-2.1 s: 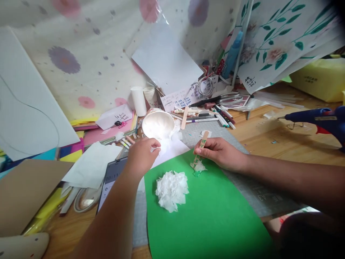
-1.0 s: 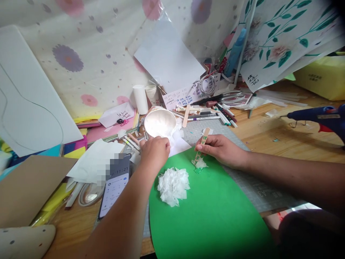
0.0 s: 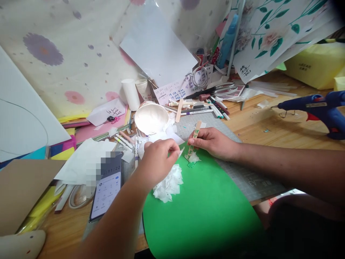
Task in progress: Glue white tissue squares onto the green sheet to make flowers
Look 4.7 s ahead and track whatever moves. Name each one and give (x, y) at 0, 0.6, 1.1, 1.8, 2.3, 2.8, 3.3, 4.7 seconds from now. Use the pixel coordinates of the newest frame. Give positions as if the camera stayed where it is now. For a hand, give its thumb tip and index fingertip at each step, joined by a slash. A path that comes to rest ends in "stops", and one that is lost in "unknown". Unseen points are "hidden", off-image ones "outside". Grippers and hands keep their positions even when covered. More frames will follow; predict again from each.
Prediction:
wooden craft stick with green print: (194, 138) (194, 130) (188, 129) (184, 137) (185, 137) (186, 137) (186, 139) (191, 138)
white tissue square: (181, 153) (183, 159) (183, 161) (184, 162) (185, 163) (186, 160) (188, 161) hidden
left hand: (176, 151)/(177, 156) (180, 160)/(183, 165) (178, 160)/(180, 165) (179, 160)/(181, 164) (183, 166)/(184, 165) (179, 161)/(181, 165) (183, 158)/(184, 162) (158, 148)/(161, 146)
right hand: (188, 143)/(190, 148) (188, 132)/(190, 139) (181, 133)/(184, 139) (180, 144)/(184, 149) (180, 143)/(186, 148) (181, 141)/(186, 146) (181, 146)/(186, 150) (185, 139)/(189, 146)

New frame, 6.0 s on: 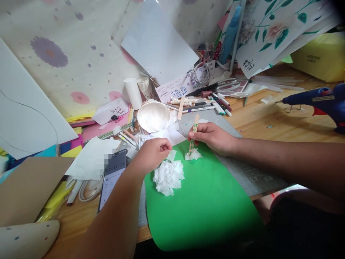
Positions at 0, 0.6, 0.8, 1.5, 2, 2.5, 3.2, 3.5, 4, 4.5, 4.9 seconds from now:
wooden craft stick with green print: (194, 135) (198, 131) (208, 134) (191, 150) (195, 135) (192, 144) (208, 118) (216, 115) (218, 115) (218, 116) (223, 115)
white tissue square: (171, 155) (188, 164) (189, 164) (187, 163) (189, 161) stops
white tissue square: hidden hidden hidden hidden hidden hidden hidden hidden (165, 134) (170, 141) (166, 138)
left hand: (170, 152)/(171, 154) (188, 159)/(189, 161) (189, 159)/(191, 159) (191, 159)/(189, 160) (184, 159)/(189, 160) (183, 156)/(188, 155) (163, 141)/(164, 137) (164, 129)/(160, 123) (165, 137)/(162, 132) (167, 143)/(167, 140) (162, 134)/(163, 136)
right hand: (188, 137)/(191, 141) (192, 131)/(196, 138) (199, 141)/(201, 147) (188, 158)/(192, 160) (188, 143)/(195, 150) (186, 151)/(190, 155) (201, 120)/(202, 127) (208, 116)/(212, 126) (210, 116)/(214, 126) (209, 119)/(214, 128) (215, 117)/(219, 127)

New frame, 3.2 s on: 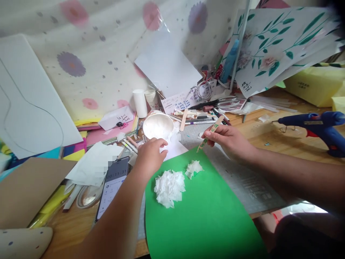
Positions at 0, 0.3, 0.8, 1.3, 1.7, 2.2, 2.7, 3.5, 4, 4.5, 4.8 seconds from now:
wooden craft stick with green print: (210, 132) (217, 131) (219, 131) (219, 132) (224, 131) (228, 140) (234, 201) (214, 205) (227, 202) (229, 179) (222, 169)
white tissue square: hidden hidden (169, 144) (173, 152) (171, 148) (199, 172) (200, 183) (195, 175) stops
left hand: (166, 151)/(167, 146) (167, 139)/(164, 133) (168, 147)/(165, 142) (169, 153)/(170, 150) (166, 144)/(167, 146) (185, 168)/(184, 171) (188, 174)/(191, 179) (186, 179)/(189, 182) (181, 175)/(185, 178) (189, 176)/(190, 181) (189, 175)/(190, 180)
right hand: (203, 134)/(204, 141) (210, 131)/(214, 140) (213, 131)/(216, 140) (211, 134)/(216, 143) (217, 133)/(220, 142) (226, 139)/(228, 149) (226, 201)/(211, 195) (211, 198)/(205, 194) (221, 197)/(209, 191) (220, 181)/(211, 179) (214, 173)/(206, 172)

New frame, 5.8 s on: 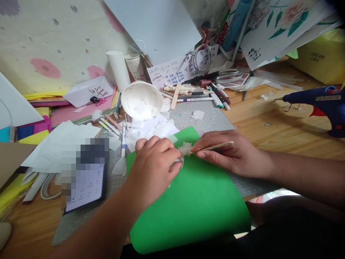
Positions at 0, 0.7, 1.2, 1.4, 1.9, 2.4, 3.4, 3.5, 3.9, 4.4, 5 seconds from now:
wooden craft stick with green print: (209, 149) (214, 140) (201, 148) (208, 145) (219, 130) (213, 150) (215, 167) (222, 165) (220, 157) (210, 178) (225, 166)
left hand: (178, 160)/(177, 163) (177, 162)/(178, 163) (172, 162)/(174, 163) (158, 147)/(163, 149) (154, 141)/(159, 142) (173, 151)/(172, 160) (179, 157)/(177, 158) (179, 159)/(178, 158) (176, 156)/(178, 159) (174, 155)/(181, 161) (176, 158)/(181, 157)
right hand: (200, 156)/(194, 156) (202, 145)/(199, 148) (196, 153)/(190, 154) (199, 151)/(193, 151) (212, 132)/(212, 148) (207, 156)/(200, 156) (208, 172)/(196, 170) (215, 168)/(204, 171) (210, 162)/(201, 164) (204, 178)/(193, 173) (214, 166)/(205, 167)

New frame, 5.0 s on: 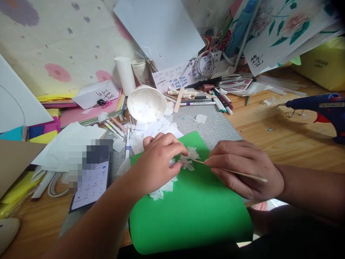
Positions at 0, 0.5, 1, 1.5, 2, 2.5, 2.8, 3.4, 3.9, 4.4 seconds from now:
wooden craft stick with green print: (227, 170) (225, 180) (237, 164) (240, 145) (234, 143) (239, 143) (228, 154) (201, 154) (223, 146) (215, 151)
white tissue square: (175, 144) (175, 144) (175, 144) (175, 144) (176, 143) (182, 158) (189, 158) (184, 156) (187, 161) (188, 159)
left hand: (178, 161)/(184, 159) (148, 136)/(151, 137) (167, 146)/(167, 152) (167, 148)/(169, 149) (172, 148)/(171, 150) (175, 155)/(176, 164) (182, 162)/(181, 169) (176, 157)/(180, 158) (177, 158)/(179, 163) (186, 162)/(185, 159)
right hand: (216, 170)/(207, 170) (216, 179)/(203, 178) (225, 165)/(215, 166) (226, 149)/(217, 148) (221, 147)/(212, 147) (223, 148)/(213, 147) (214, 160)/(206, 162) (191, 160)/(191, 163) (212, 152)/(211, 159) (203, 158)/(199, 160)

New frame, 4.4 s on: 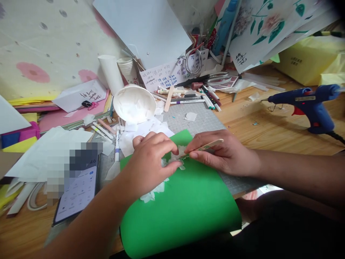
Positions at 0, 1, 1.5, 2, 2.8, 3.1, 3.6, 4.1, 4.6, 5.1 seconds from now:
wooden craft stick with green print: (203, 148) (210, 132) (202, 137) (201, 133) (204, 130) (207, 128) (230, 130) (231, 163) (215, 161) (210, 174)
white tissue square: hidden hidden hidden hidden hidden (144, 139) (182, 163) (183, 160) (182, 158) (181, 163)
left hand: (177, 161)/(175, 158) (173, 159)/(183, 159) (174, 159)/(180, 155) (137, 137)/(140, 134) (146, 138)/(148, 141) (145, 136)/(146, 140) (181, 162)/(180, 166) (180, 159)/(181, 161) (176, 162)/(177, 163) (173, 160)/(179, 166)
right hand: (191, 156)/(188, 158) (201, 136)/(204, 148) (195, 138)/(199, 149) (197, 131)/(198, 141) (200, 127)/(199, 133) (201, 128)/(199, 134) (215, 137)/(215, 146) (223, 168)/(211, 172) (208, 166)/(198, 167) (202, 175)/(194, 174)

